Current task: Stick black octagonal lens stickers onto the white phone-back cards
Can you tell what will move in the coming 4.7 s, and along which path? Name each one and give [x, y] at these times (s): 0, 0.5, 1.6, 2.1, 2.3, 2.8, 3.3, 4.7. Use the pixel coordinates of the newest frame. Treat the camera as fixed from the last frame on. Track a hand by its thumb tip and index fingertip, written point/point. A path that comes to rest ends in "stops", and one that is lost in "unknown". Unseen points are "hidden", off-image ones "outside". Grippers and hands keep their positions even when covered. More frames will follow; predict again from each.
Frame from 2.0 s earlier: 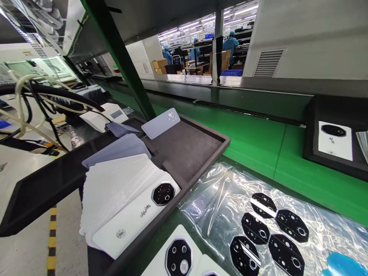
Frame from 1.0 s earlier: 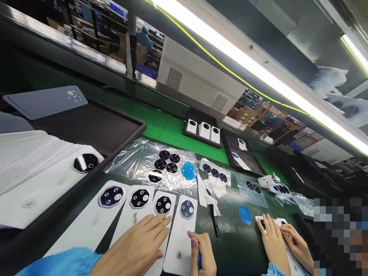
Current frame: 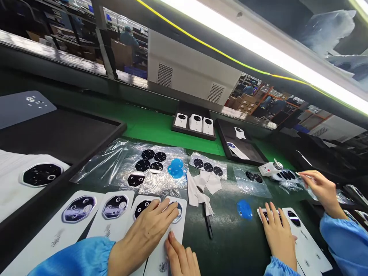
white phone-back card: [167, 245] [164, 251] hidden hidden hidden [162, 250] [160, 251] [118, 268]
blue protective film: [175, 212] [176, 212] hidden hidden hidden [175, 212] [150, 222] [116, 264]
left hand: [162, 217]/[177, 214] [171, 203]/[179, 206] unknown
right hand: [281, 226]/[256, 212] [258, 239]/[232, 227] unknown

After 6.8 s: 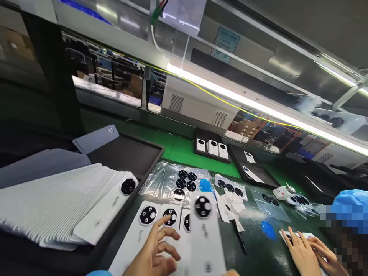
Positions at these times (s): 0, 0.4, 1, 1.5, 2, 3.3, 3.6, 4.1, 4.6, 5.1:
white phone-back card: [206, 239] [151, 250] [150, 251] [149, 251] [178, 249] [190, 219] stops
black octagonal lens sticker: [179, 195] [179, 195] [178, 193] [178, 192] [207, 203] [207, 213] stops
right hand: [280, 232]/[284, 231] [182, 198]/[184, 196] [175, 192]/[177, 186] [178, 198]/[175, 187] [207, 208]/[205, 197] [207, 214]/[207, 207] stops

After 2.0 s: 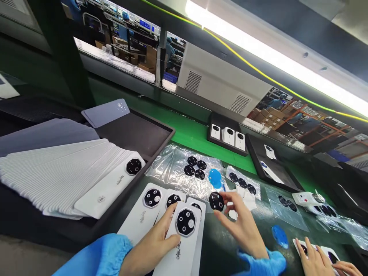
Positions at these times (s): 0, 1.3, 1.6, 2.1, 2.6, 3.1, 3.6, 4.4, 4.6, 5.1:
white phone-back card: [179, 249] [193, 220] [194, 220] [193, 221] [193, 221] [193, 220] [193, 220] [191, 223] stops
black octagonal lens sticker: [217, 202] [215, 208] [215, 208] [215, 208] [214, 208] [214, 208] [214, 208] [197, 205] stops
left hand: [181, 234]/[181, 201] [198, 209]/[192, 189] [197, 209]/[193, 189] [197, 210]/[193, 189] [196, 210]/[192, 189] [195, 211]/[192, 189] [195, 210]/[192, 189] [191, 211]/[189, 193] stops
right hand: [217, 208]/[216, 194] [215, 211]/[216, 203] [215, 211]/[215, 203] [215, 211]/[216, 202] [215, 211]/[215, 202] [215, 211]/[215, 202] [216, 209]/[216, 202] [202, 214]/[198, 197] stops

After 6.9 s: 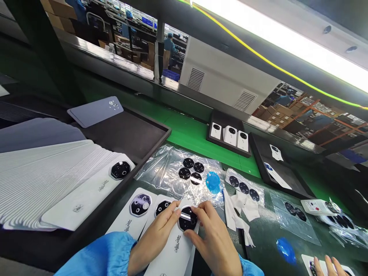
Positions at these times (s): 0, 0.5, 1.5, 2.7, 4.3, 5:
white phone-back card: [177, 244] [178, 245] [179, 250] [175, 251] [184, 249] outside
black octagonal lens sticker: [187, 219] [189, 220] [190, 223] [186, 224] [188, 238] [183, 248]
left hand: [181, 207]/[183, 200] [184, 214]/[184, 201] [186, 215]/[191, 204] [183, 210]/[190, 208] [193, 243]/[187, 211] [191, 234]/[190, 230]
right hand: [192, 231]/[188, 210] [193, 232]/[191, 212] [194, 236]/[192, 216] [203, 231]/[201, 212] [205, 238]/[198, 247] [195, 237]/[190, 246]

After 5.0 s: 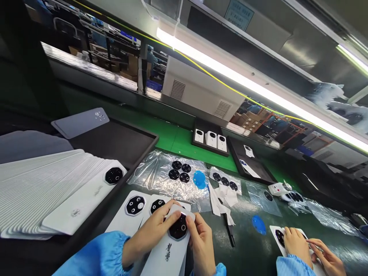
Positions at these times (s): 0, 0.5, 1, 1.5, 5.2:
white phone-back card: [169, 249] [177, 255] [176, 260] [179, 250] hidden
black octagonal lens sticker: [178, 225] [178, 229] [176, 233] [186, 219] hidden
left hand: [183, 212]/[182, 213] [180, 212]/[182, 216] [181, 216]/[177, 219] [190, 223]/[184, 209] unknown
right hand: [187, 215]/[183, 225] [182, 236]/[180, 243] [183, 234]/[183, 249] [193, 225]/[187, 237] [240, 203]/[242, 202]

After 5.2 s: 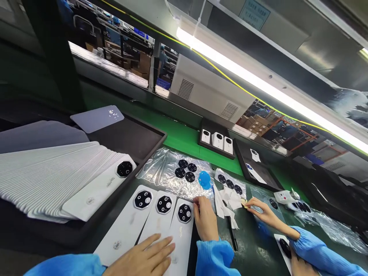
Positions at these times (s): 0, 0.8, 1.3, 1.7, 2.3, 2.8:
white phone-back card: [180, 238] [179, 233] [175, 236] [173, 236] [173, 242] [179, 246]
black octagonal lens sticker: [190, 177] [190, 177] [190, 176] [189, 176] [202, 202] [206, 224]
right hand: [246, 208]/[248, 208] [193, 187]/[192, 194] [187, 173]/[189, 169] [185, 177]/[187, 171] [200, 207]/[201, 194] [205, 230]/[207, 214]

